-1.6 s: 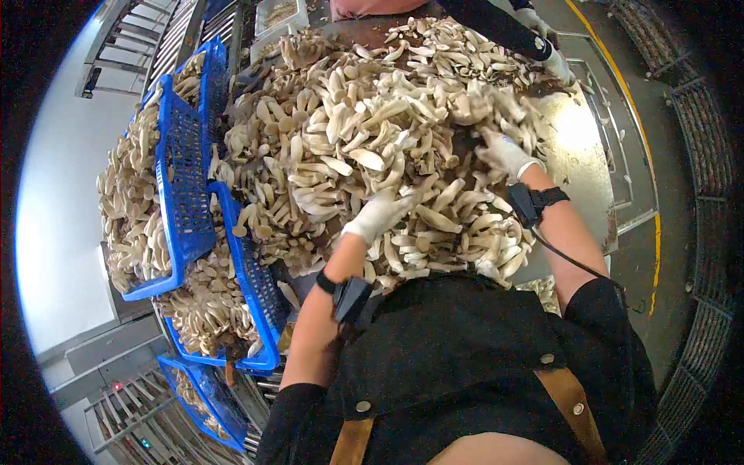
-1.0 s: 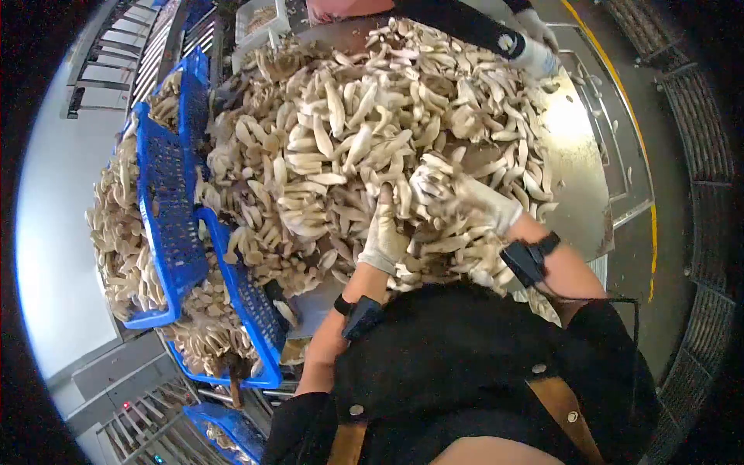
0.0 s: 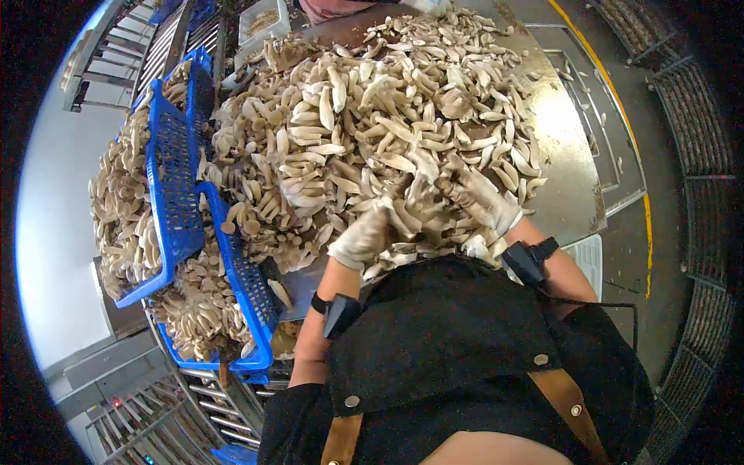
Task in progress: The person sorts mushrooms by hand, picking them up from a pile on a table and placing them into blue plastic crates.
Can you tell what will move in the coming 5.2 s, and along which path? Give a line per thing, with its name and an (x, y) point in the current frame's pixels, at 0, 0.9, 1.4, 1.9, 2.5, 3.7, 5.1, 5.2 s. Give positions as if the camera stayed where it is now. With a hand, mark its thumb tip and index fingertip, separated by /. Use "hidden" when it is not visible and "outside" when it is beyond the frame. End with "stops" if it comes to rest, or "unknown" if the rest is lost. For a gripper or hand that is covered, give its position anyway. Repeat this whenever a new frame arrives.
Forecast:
pale mushroom cluster: (415, 195) (389, 205) (397, 206) (397, 200) (378, 195) hidden hidden hidden
left hand: (402, 212)/(411, 185) (369, 199)/(384, 191) (374, 205)/(386, 195) (383, 198)/(392, 196) (388, 202)/(394, 193) (389, 208)/(396, 198) (385, 172)/(396, 169) (380, 178)/(395, 171)
right hand: (444, 176)/(434, 167) (427, 192)/(421, 165) (409, 194)/(411, 168) (412, 194)/(407, 167) (539, 237)/(531, 213) (395, 153)/(371, 124) (409, 184)/(409, 158) (401, 210)/(396, 179)

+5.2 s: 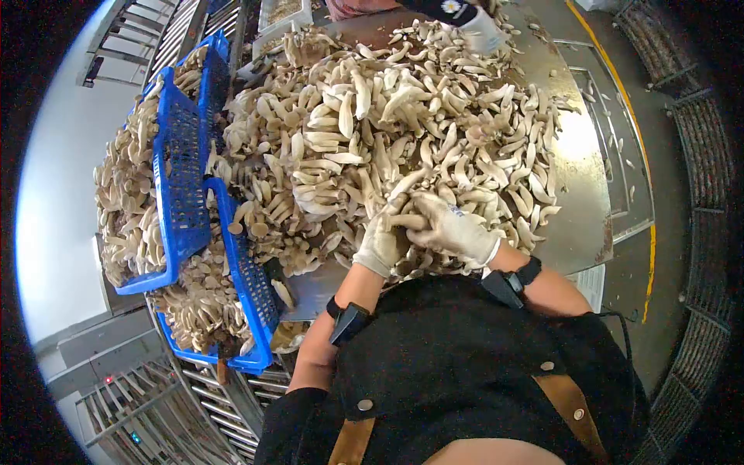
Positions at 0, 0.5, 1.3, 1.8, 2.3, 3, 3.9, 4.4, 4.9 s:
small brownish mushroom clump: (481, 130) (481, 130) (481, 119) (483, 132) (447, 148) (438, 174) (431, 157) (429, 138) hidden
left hand: (398, 199)/(413, 191) (382, 204)/(398, 199) (418, 213)/(413, 169) (485, 142)/(481, 124) (447, 141)/(436, 127) (450, 189)/(448, 174) (436, 164)/(429, 149) (431, 134)/(430, 125) (380, 107)/(411, 110)
right hand: (415, 233)/(413, 200) (410, 209)/(412, 181) (484, 138)/(497, 106) (491, 131)/(491, 124) (471, 158)/(475, 145) (453, 178)/(456, 157) (437, 166)/(436, 140) (440, 120)/(433, 117) (406, 73)/(409, 69)

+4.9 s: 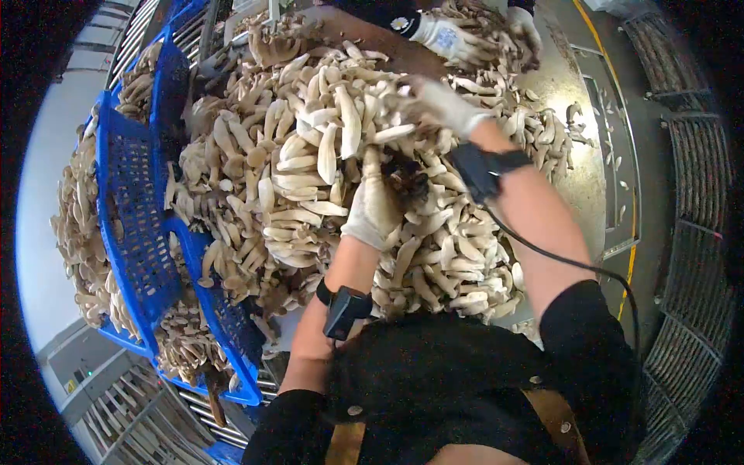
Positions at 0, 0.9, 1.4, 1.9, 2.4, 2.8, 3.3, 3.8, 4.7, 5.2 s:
left hand: (372, 148)/(411, 149) (441, 273)/(419, 229) (415, 290)/(395, 246) (416, 281)/(405, 243) (421, 283)/(406, 245) (437, 250)/(419, 213) (422, 250)/(419, 223) (436, 244)/(425, 215) (439, 259)/(447, 223) (348, 279)/(329, 261)
right hand: (407, 93)/(409, 83) (461, 252)/(472, 219) (452, 288)/(442, 260) (432, 278)/(442, 230) (505, 191)/(491, 149) (499, 167)/(490, 139) (484, 266)/(487, 233) (502, 237)/(511, 210) (468, 203)/(452, 166) (521, 211)/(530, 178)

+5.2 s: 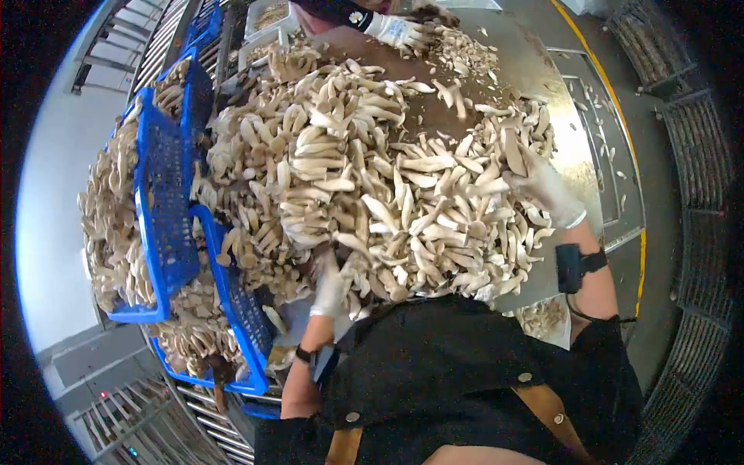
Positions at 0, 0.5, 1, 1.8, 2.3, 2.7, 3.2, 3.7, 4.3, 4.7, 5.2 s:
large mushroom cluster: (319, 157) (319, 157) (319, 157) (327, 153) (341, 160) stops
fan-shaped mushroom cluster: (309, 215) (309, 215) (309, 215) (321, 209) (377, 220) (381, 196) (379, 223) (379, 223) (379, 223) (379, 223) (390, 206)
left hand: (355, 258)/(338, 246) (393, 239)/(387, 224) (374, 206)/(382, 204) (307, 223)/(297, 210) (356, 224)/(382, 210) (395, 264)/(400, 228) (423, 288)/(425, 244) (375, 255)/(387, 244) (424, 284)/(418, 258) (403, 295)/(407, 272) (382, 204)/(388, 201)
right hand: (505, 179)/(510, 151) (440, 185)/(432, 169) (389, 209)/(373, 187) (445, 239)/(431, 214) (385, 249)/(385, 211) (420, 209)/(397, 214) (423, 221)/(413, 214) (403, 270)/(408, 243) (435, 288)/(448, 243) (408, 302)/(402, 272) (412, 215)/(407, 195)

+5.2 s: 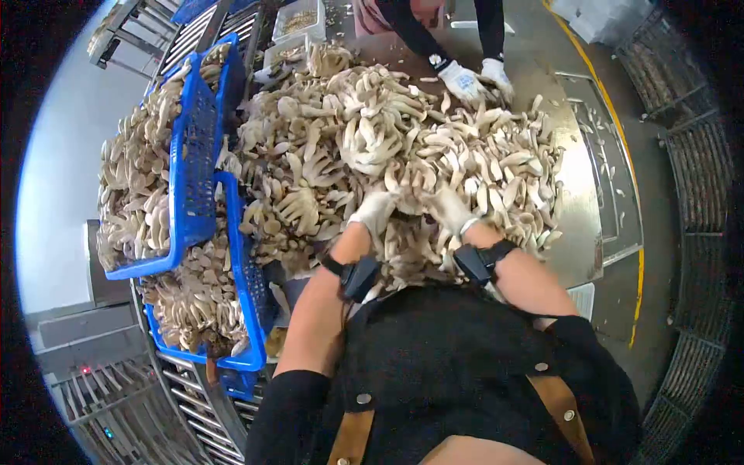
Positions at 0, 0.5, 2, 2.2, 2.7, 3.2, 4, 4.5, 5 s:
fan-shaped mushroom cluster: (410, 184) (387, 201) (381, 218) (381, 215) (386, 212) (369, 222) (391, 229) (393, 232) hidden
left hand: (403, 184)/(407, 186) (368, 199)/(385, 188) (376, 222)/(385, 206) (360, 217)/(376, 202) (355, 213)/(370, 196) (360, 214)/(364, 199) (391, 235)/(394, 212) (398, 244)/(394, 222) (393, 272)/(393, 244)
right hand: (428, 201)/(424, 182) (427, 230)/(432, 210) (398, 227)/(405, 187) (395, 243)/(396, 212) (399, 217)/(399, 186) (396, 248)/(390, 221) (417, 214)/(407, 200) (410, 226)/(403, 200) (429, 299)/(412, 292)

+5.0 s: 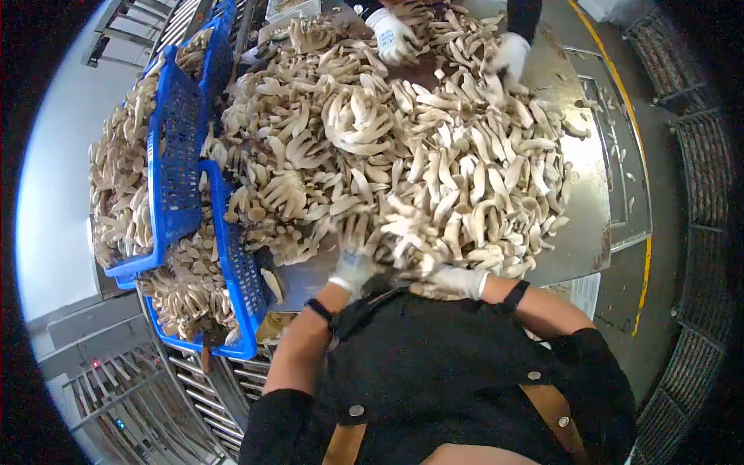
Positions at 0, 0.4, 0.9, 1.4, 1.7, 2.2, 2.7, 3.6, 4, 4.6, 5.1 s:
large mushroom cluster: (357, 120) (357, 120) (368, 115) (373, 171) (368, 182) (366, 155) (408, 221) (392, 215) (387, 224) (381, 205) (337, 229)
left hand: (384, 258)/(382, 229) (472, 172)/(458, 132) (352, 107)/(334, 101) (367, 190)/(329, 169) (340, 198)/(314, 188) (362, 215)/(347, 174) (409, 259)/(407, 227) (414, 244)/(409, 220) (403, 248)/(403, 219) (384, 225)/(366, 202) (352, 228)/(356, 225)
right hand: (421, 288)/(403, 280) (497, 184)/(487, 163) (441, 185)/(431, 178) (426, 89)/(422, 78) (544, 229)/(535, 209) (372, 217)/(375, 123) (435, 240)/(426, 217) (407, 224)/(401, 206) (445, 206)/(446, 180) (460, 202)/(455, 183) (442, 207)/(445, 185)

